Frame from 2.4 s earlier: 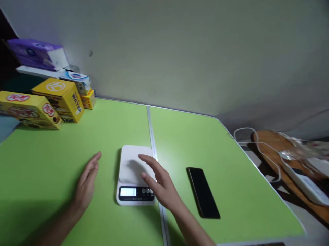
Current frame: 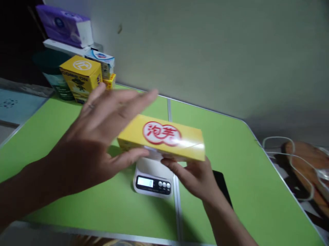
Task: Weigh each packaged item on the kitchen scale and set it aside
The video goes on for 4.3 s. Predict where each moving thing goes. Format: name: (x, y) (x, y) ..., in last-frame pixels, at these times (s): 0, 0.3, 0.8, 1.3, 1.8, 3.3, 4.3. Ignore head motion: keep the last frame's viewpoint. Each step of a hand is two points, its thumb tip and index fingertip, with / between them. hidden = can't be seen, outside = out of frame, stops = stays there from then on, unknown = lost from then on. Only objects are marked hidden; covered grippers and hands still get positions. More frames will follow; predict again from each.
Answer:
yellow puff snack box with red logo: (161, 139) (182, 153) (173, 154) (186, 144) (264, 127) (250, 109) (250, 109)
left hand: (147, 152)/(148, 106) (152, 162)/(151, 132) (138, 164)/(139, 138) (167, 158)/(167, 135) (231, 130)/(234, 123) (226, 119)/(231, 114) (92, 100)/(91, 79)
right hand: (161, 158)/(162, 139) (188, 167)/(183, 148) (187, 175)/(184, 155) (202, 163)/(193, 148) (263, 133)/(255, 132) unknown

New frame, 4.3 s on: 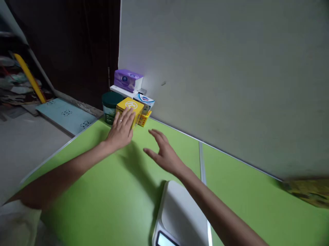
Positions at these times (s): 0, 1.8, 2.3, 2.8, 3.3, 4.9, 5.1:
large yellow WATER box: (131, 111) (191, 195) (220, 180) outside outside outside outside
left hand: (132, 131)/(137, 115) (160, 212)/(164, 161) (206, 224)/(218, 188) outside (318, 220)/(308, 189) (302, 216)/(300, 191) (276, 207)/(281, 193)
right hand: (144, 150)/(146, 132) outside/(238, 207) outside/(276, 203) outside outside unknown

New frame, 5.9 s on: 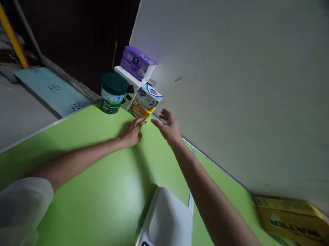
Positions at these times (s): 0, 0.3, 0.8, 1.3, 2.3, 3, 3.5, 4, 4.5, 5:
white and blue soap box: (151, 94) (152, 95) (154, 94) (170, 141) (189, 228) (229, 238) outside outside outside outside
white and yellow soap box: (146, 103) (147, 102) (147, 102) (160, 148) stops
left hand: (139, 133)/(147, 122) (140, 137)/(148, 128) (139, 135)/(147, 132) (144, 148)/(154, 145) (164, 222)/(173, 188) (211, 240)/(215, 209) outside outside/(286, 239) outside/(284, 240) outside
right hand: (151, 118)/(160, 108) (149, 106)/(162, 94) (149, 106)/(159, 96) (167, 154)/(176, 141) outside/(208, 215) outside/(251, 244) outside outside outside outside

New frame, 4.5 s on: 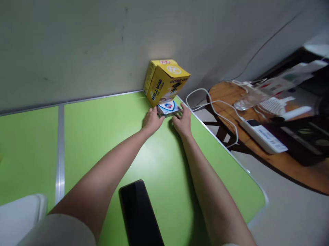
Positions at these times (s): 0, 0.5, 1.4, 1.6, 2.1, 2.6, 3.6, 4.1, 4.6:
white and yellow soap box: outside outside outside outside outside (93, 161) (173, 102) (171, 105) (171, 105)
left hand: (163, 117)/(158, 109) (110, 161)/(118, 146) outside outside outside (77, 188)/(74, 163) (167, 113)/(161, 108) (163, 118)/(159, 112) (84, 187)/(103, 160)
right hand: (174, 116)/(179, 105) (114, 158)/(115, 151) outside outside outside/(1, 215) (98, 183)/(106, 158) (180, 100)/(176, 105) (186, 108)/(181, 112) (69, 202)/(64, 197)

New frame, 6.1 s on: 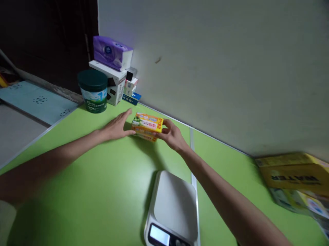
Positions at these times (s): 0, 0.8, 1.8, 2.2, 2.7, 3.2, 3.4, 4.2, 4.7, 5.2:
orange laundry soap pack: (148, 126) (184, 195) (236, 198) (312, 230) outside outside (318, 194) stops
dark green lidded tub: (94, 91) (94, 91) (94, 91) (94, 91) (94, 91) (94, 91) (94, 91) (94, 91) (94, 91) (102, 96)
left hand: (134, 133)/(133, 111) (172, 216)/(168, 162) (254, 231)/(235, 185) outside/(323, 223) outside (313, 211)/(306, 188) (285, 203)/(284, 187) (187, 183)/(202, 175) (95, 119)/(82, 102) (91, 114)/(88, 97)
right hand: (151, 134)/(156, 123) (218, 238)/(213, 187) outside/(290, 210) outside outside outside outside (186, 192)/(174, 183) (112, 131)/(114, 120) (102, 113)/(112, 101)

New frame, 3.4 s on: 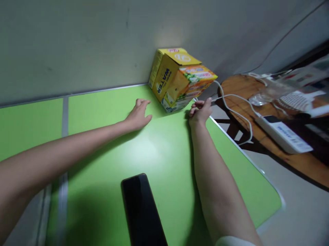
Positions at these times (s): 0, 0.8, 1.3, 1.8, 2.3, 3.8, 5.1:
dark green lidded tub: outside outside outside outside outside hidden (201, 103)
left hand: (152, 116)/(150, 101) outside outside outside outside unknown
right hand: (213, 94)/(198, 103) outside outside outside outside outside/(16, 175) (181, 118)/(206, 108)

